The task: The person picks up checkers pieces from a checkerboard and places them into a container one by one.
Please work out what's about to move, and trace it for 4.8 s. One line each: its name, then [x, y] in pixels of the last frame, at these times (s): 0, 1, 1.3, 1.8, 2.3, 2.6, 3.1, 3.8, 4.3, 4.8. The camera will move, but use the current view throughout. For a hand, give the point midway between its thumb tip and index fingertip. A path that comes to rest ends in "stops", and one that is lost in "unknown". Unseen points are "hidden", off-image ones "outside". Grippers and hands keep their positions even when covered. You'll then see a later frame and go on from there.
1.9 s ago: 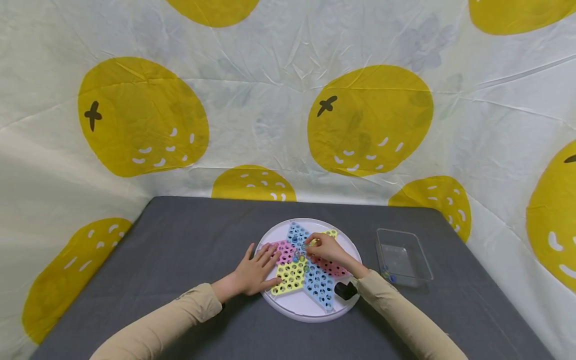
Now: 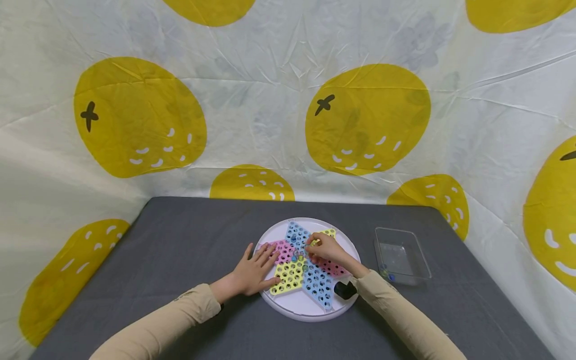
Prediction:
light blue glass marble: [306, 249] [316, 254] [323, 254] [334, 255] [345, 256] [351, 257] [361, 253] [380, 251] [396, 251] [397, 251]
right hand: [311, 250] [323, 255] [331, 257] [341, 259] [352, 260] [357, 258] [367, 255] [388, 253] [402, 254] [404, 256]

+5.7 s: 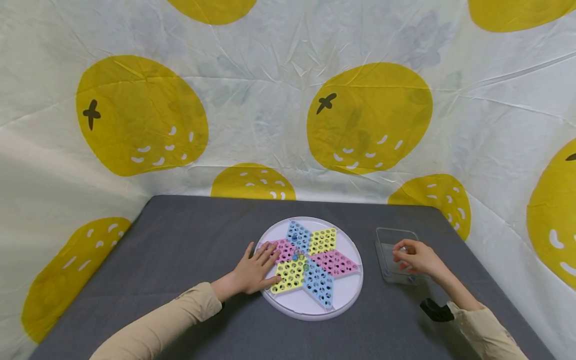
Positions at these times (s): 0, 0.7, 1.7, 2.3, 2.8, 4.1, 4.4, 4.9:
right hand: [399, 254] [383, 250] [353, 260] [339, 263] [329, 267] [312, 269] stops

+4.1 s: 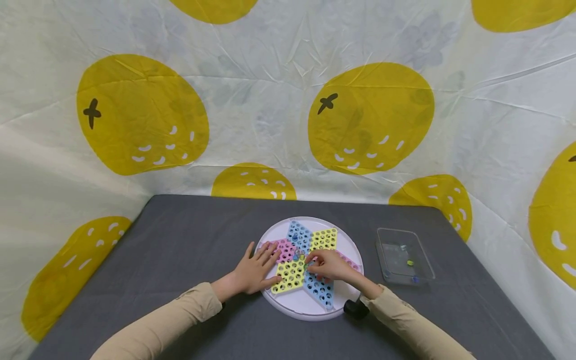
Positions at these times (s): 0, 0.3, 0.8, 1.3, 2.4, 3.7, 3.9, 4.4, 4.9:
green glass marble: [307, 267] [306, 267] [306, 267] [307, 267] [324, 268] [348, 264] [354, 262] [366, 257] [380, 254]
right hand: [313, 269] [312, 270] [312, 270] [313, 271] [330, 273] [355, 265] [360, 263] [373, 259] [388, 255]

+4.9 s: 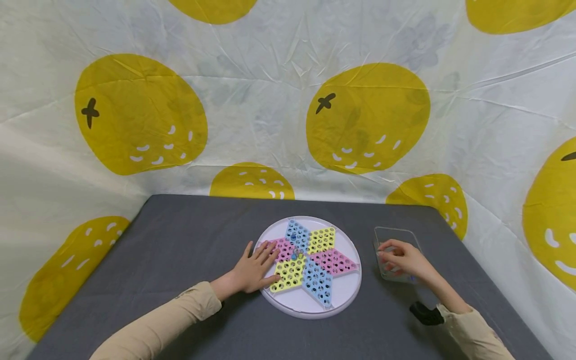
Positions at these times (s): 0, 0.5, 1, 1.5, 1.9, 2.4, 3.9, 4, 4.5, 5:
green glass marble: [378, 252] [388, 249] [395, 244] [396, 241] [397, 240] [397, 239] hidden hidden hidden hidden
right hand: [385, 253] [395, 250] [403, 244] [404, 241] [405, 240] [404, 240] [392, 240] [391, 239] [379, 237] [359, 240]

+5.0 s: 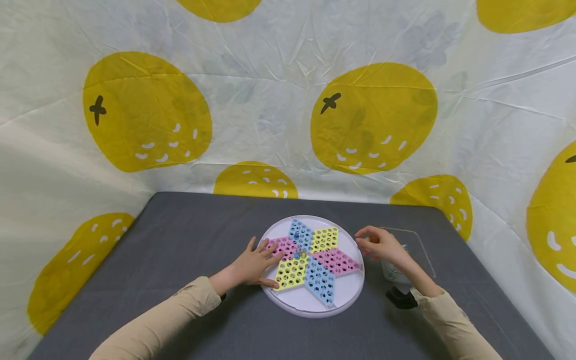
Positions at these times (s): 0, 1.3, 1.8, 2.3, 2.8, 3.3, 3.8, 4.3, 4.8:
right hand: [362, 241] [319, 240] [309, 238] [303, 236] [302, 237] [301, 238] [302, 238] [303, 238] [310, 236]

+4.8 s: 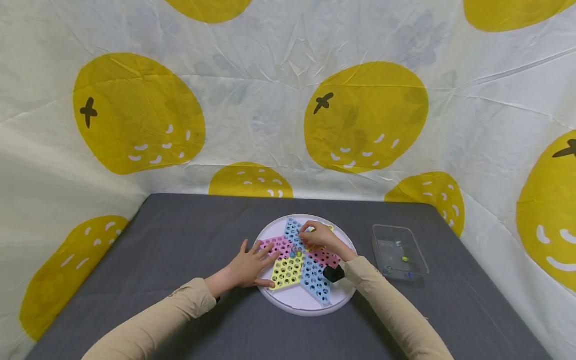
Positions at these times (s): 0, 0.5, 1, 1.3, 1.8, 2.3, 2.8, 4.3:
dark blue glass marble: [300, 235] [307, 235] [315, 235] [319, 237] [326, 239] [340, 242] [362, 241] [404, 245]
right hand: [305, 236] [313, 236] [321, 237] [326, 239] [333, 243] [347, 245] [369, 243] [411, 244]

